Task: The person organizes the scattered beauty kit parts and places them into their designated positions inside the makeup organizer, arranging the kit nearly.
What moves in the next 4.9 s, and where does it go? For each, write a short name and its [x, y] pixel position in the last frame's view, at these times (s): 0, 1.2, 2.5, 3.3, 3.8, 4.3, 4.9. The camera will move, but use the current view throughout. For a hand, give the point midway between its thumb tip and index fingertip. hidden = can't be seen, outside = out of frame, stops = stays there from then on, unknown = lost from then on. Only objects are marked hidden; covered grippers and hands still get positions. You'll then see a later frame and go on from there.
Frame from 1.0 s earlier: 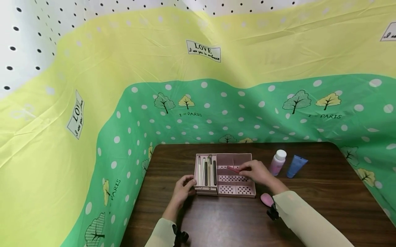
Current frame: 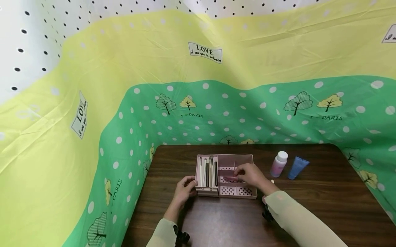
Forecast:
right hand: [242, 177] [248, 175] [265, 179] [278, 186] [282, 192] stops

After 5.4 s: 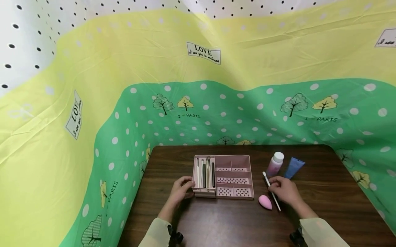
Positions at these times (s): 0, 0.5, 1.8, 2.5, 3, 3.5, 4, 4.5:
white makeup brush: [272, 191] [265, 186] [237, 178] [224, 176] [215, 173] [209, 169] [206, 171] [206, 172]
right hand: [277, 186] [271, 181] [243, 172] [230, 171] [222, 168] [215, 164] [213, 166] [213, 168]

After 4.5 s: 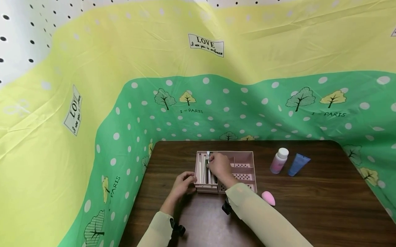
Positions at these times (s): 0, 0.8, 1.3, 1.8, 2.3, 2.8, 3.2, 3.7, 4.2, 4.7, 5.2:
right hand: [216, 164] [212, 165] [214, 164] [215, 164] [221, 164] [230, 168] [240, 169] [252, 172] [262, 177] [268, 185] [271, 194]

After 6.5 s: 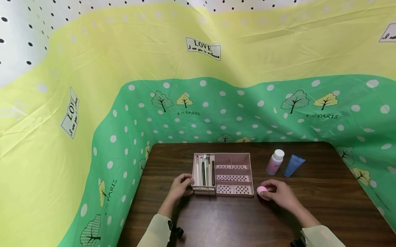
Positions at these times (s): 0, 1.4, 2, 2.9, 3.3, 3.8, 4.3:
pink makeup sponge: [263, 192] [238, 184] [230, 185] [226, 188] stops
right hand: [268, 191] [243, 183] [235, 185] [232, 189] [232, 189] [234, 188] [238, 185]

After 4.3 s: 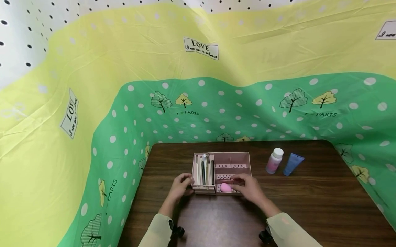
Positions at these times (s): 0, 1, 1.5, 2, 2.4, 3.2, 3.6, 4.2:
right hand: [238, 184] [261, 177] [275, 173] [285, 167] [287, 159] [285, 162] stops

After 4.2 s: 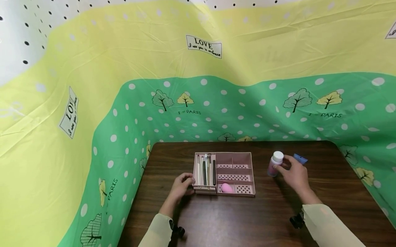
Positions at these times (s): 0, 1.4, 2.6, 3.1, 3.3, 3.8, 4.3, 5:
pink bottle with white cap: [275, 163] [267, 156] [250, 152] [244, 155] [243, 157] [240, 160] stops
right hand: [287, 162] [278, 151] [260, 148] [254, 151] [252, 154] [249, 158] [251, 157] [259, 157]

